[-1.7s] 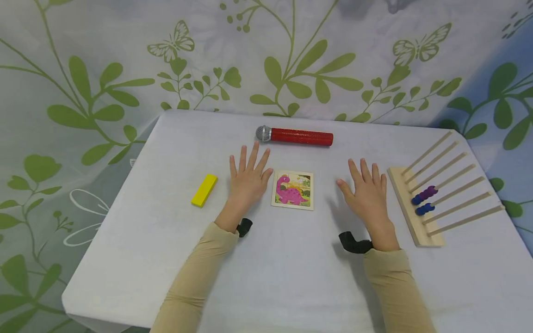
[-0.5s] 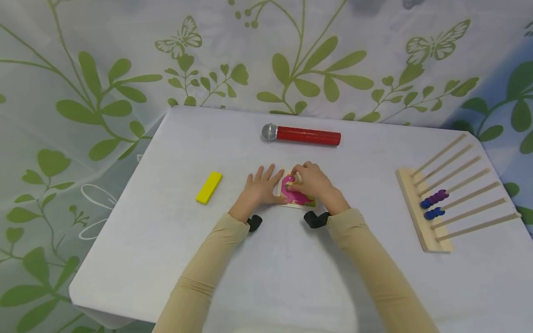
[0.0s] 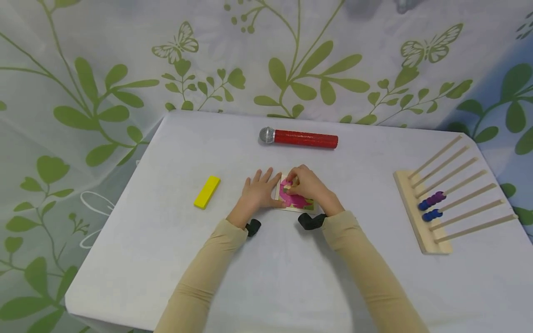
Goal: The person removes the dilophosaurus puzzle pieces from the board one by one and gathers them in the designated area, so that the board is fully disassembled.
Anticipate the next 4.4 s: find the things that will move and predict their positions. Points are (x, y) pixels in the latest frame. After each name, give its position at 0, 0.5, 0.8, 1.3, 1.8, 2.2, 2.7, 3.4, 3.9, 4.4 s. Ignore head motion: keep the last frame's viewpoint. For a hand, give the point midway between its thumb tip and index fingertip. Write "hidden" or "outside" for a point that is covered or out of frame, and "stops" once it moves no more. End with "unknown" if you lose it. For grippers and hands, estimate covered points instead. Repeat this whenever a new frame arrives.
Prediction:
puzzle piece with pink dinosaur head: (286, 183) (288, 179) (315, 176) (335, 179) stops
mostly cream puzzle piece with pink tab: (298, 182) (298, 182) (298, 182) (298, 182) (298, 182) (300, 182) (299, 182) (303, 177) (358, 180) (356, 182)
right hand: (291, 186) (292, 180) (321, 176) (340, 178) (307, 183) (305, 185) (305, 183) (311, 179) (362, 179) (326, 180)

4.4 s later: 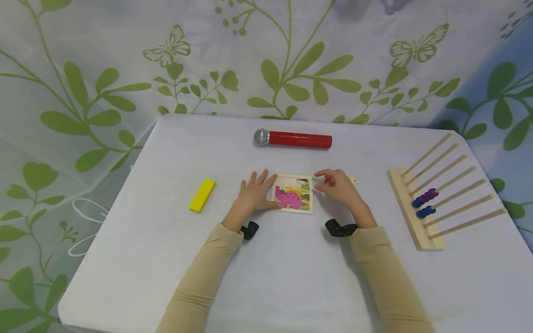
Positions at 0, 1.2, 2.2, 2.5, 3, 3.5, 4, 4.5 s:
corner puzzle piece with dark foliage: (304, 183) (314, 188) (368, 179) stops
puzzle piece with pink dinosaur chest: (281, 193) (281, 193) (281, 193) (281, 193) (281, 191) (282, 191) (327, 191) (327, 191)
right hand: (321, 180) (321, 187) (361, 174) (300, 191) (287, 194) (289, 191) (335, 191) (331, 187)

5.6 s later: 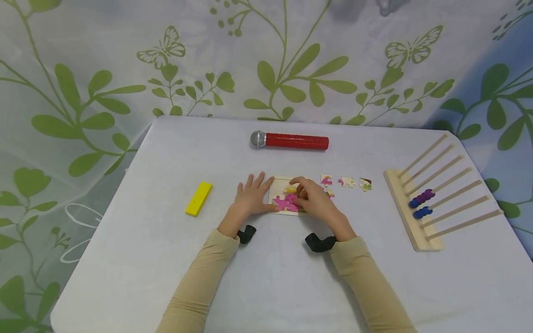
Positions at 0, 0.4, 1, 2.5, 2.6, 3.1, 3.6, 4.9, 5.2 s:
pink and yellow cross-shaped puzzle piece: (291, 195) (337, 193) (344, 191) (346, 198) stops
yellow and green edge puzzle piece: (301, 196) (301, 196) (301, 196) (300, 196) (300, 195) (300, 196) (345, 192) (365, 200) (365, 200)
right hand: (297, 192) (343, 192) (334, 191) (307, 199) (307, 197) (306, 198) (352, 192) (280, 203) (280, 204)

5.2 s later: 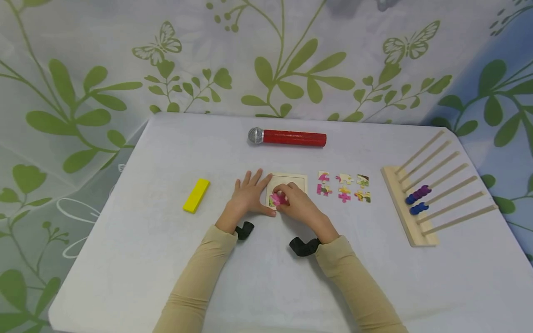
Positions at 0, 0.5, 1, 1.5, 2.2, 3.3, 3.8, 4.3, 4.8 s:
corner puzzle piece with pink dinosaur foot: (276, 200) (277, 199) (298, 197) (323, 203) (324, 203) (324, 203) (324, 203) hidden hidden
puzzle piece with pink dinosaur belly: (287, 203) (287, 203) (287, 203) (287, 203) (286, 201) (338, 204) (345, 208) stops
right hand: (279, 201) (279, 200) (303, 199) (328, 202) (292, 205) (343, 207) (340, 202) (298, 205) (299, 205)

